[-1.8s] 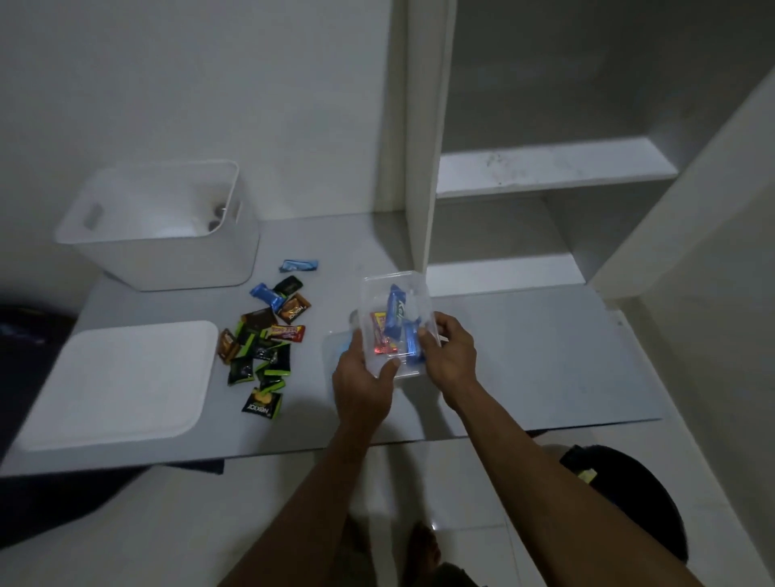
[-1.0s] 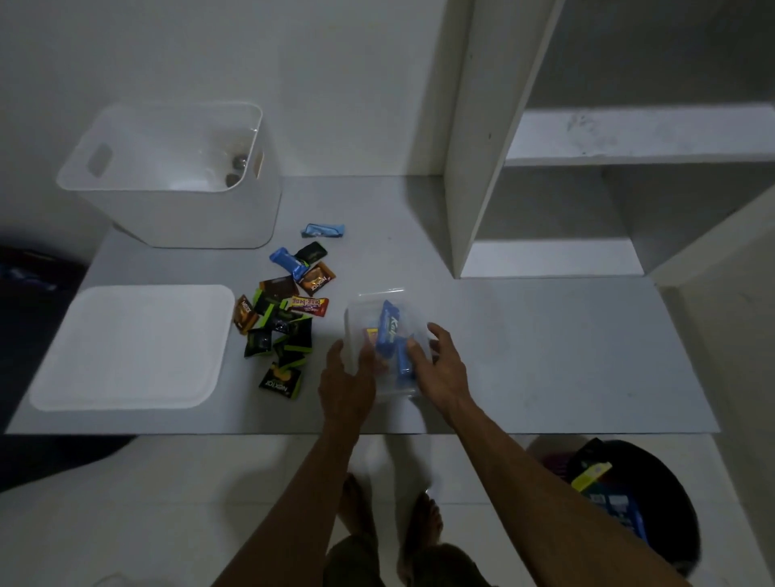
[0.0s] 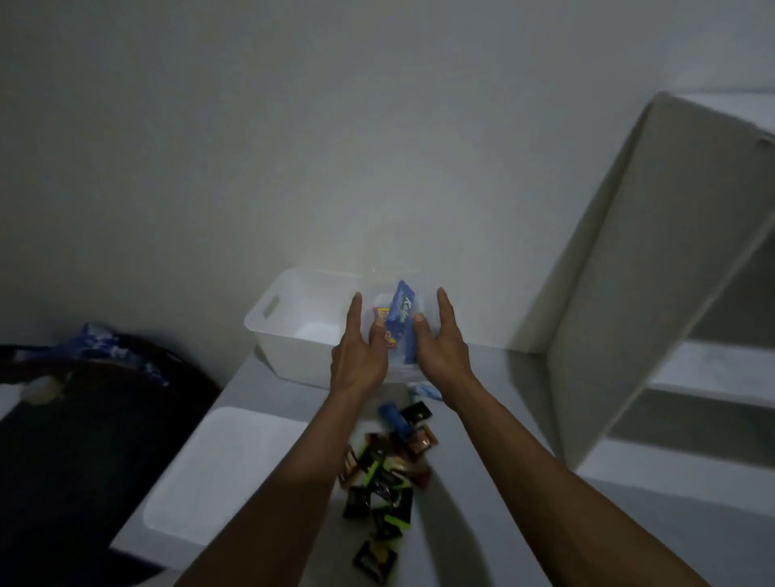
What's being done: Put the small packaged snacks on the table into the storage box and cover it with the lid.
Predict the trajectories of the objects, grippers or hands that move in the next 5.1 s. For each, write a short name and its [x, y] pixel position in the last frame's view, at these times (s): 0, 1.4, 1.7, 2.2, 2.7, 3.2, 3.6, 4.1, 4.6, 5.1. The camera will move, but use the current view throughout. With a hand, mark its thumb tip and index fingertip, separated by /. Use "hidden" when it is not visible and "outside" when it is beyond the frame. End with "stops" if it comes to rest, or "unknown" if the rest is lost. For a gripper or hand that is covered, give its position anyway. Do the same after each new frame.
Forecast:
clear plastic snack container: [397, 322] [315, 326] stops
bunch of dark and orange snack packets: [360, 478] [360, 478] [360, 478] [360, 478] [367, 479] [377, 471] [377, 470] [385, 476] [386, 473] [379, 424]
bunch of black-green and red snack packets: [392, 508] [392, 508] [392, 508] [392, 508] [392, 512] [413, 478] [412, 472] [417, 468] [417, 463] [440, 406]
left hand: [379, 313]/[357, 291] [305, 328]/[293, 302] [308, 320]/[299, 299] [333, 288]/[324, 272] [363, 455]/[362, 443] [385, 465]/[383, 445] [385, 461]/[382, 456] [386, 465]/[384, 466] [385, 474]/[388, 462] [376, 391]/[379, 386]
right hand: [422, 310]/[443, 286] [307, 324]/[337, 313] [306, 316]/[322, 309] [385, 289]/[397, 286] [368, 521]/[403, 476] [396, 475]/[429, 436] [398, 472]/[415, 451] [407, 474]/[430, 455] [411, 477]/[425, 469] [437, 409]/[462, 387]

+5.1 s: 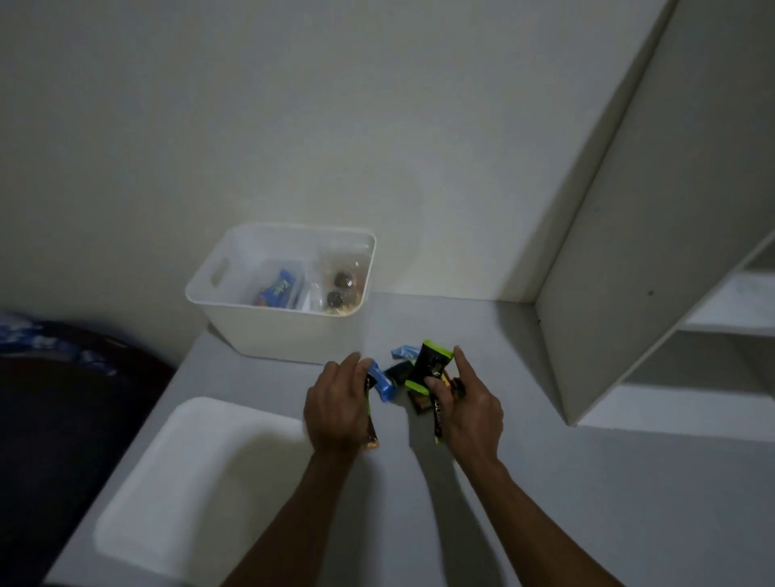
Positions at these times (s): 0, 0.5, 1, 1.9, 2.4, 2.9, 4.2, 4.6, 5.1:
bunch of dark and orange snack packets: [364, 397] [288, 251] [311, 307] [311, 307] [311, 307] [311, 307] [311, 307] hidden hidden
bunch of black-green and red snack packets: [432, 369] [330, 242] [334, 309] [334, 309] [334, 309] [334, 309] [334, 309] hidden hidden
blue and brown snack packets: [380, 382] [380, 382] [380, 382] [376, 377] [369, 385] [389, 404] [305, 250] [322, 301] [322, 301]
light blue, black and orange snack packets: [403, 368] [403, 368] [403, 368] [405, 361] [413, 367] [411, 379] [341, 235] [334, 303] [334, 303]
left hand: [360, 362]/[363, 355] [262, 213]/[273, 217] [258, 221]/[278, 238] [385, 383]/[375, 373] [388, 385]/[377, 379] [389, 383]/[375, 399] [268, 199]/[280, 240] [244, 210]/[278, 247] [148, 327]/[184, 352]
right hand: [433, 375]/[459, 347] [322, 236]/[345, 213] [343, 226]/[360, 226] [395, 362]/[404, 336] [400, 376]/[405, 351] [409, 379]/[419, 375] [312, 209]/[327, 217] [338, 212]/[351, 226] [294, 348]/[323, 338]

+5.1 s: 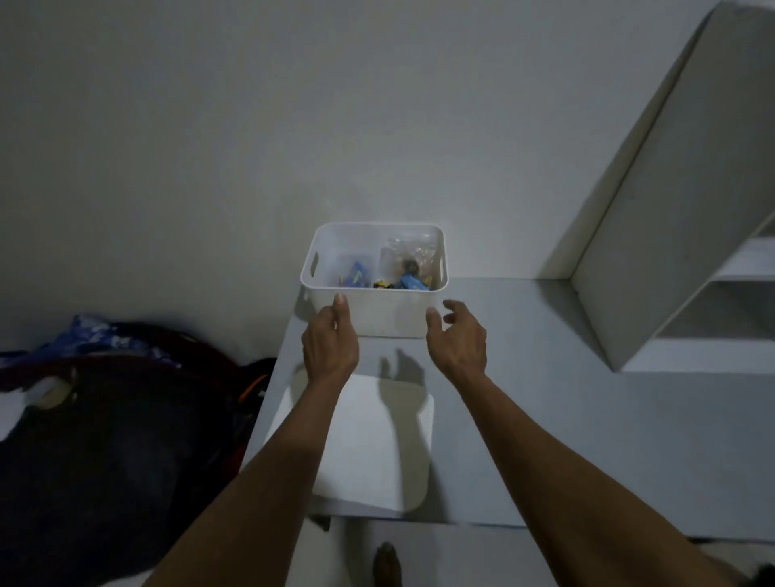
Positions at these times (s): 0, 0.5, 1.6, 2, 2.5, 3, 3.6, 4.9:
white storage box lid: [361, 441] [347, 437] [341, 446] [334, 358] [353, 255] [364, 245] [369, 243] [371, 243]
left hand: [334, 296]/[343, 318] [306, 434]/[285, 430] [301, 436]/[271, 421] [300, 348]/[265, 333] [326, 262]/[290, 251] [340, 257]/[306, 248] [347, 254]/[314, 249] [345, 257]/[320, 252]
right hand: [433, 308]/[445, 302] [403, 443]/[433, 426] [404, 447]/[435, 432] [406, 358]/[450, 341] [408, 259]/[441, 252] [404, 252]/[435, 244] [411, 249]/[443, 239] [429, 247]/[440, 242]

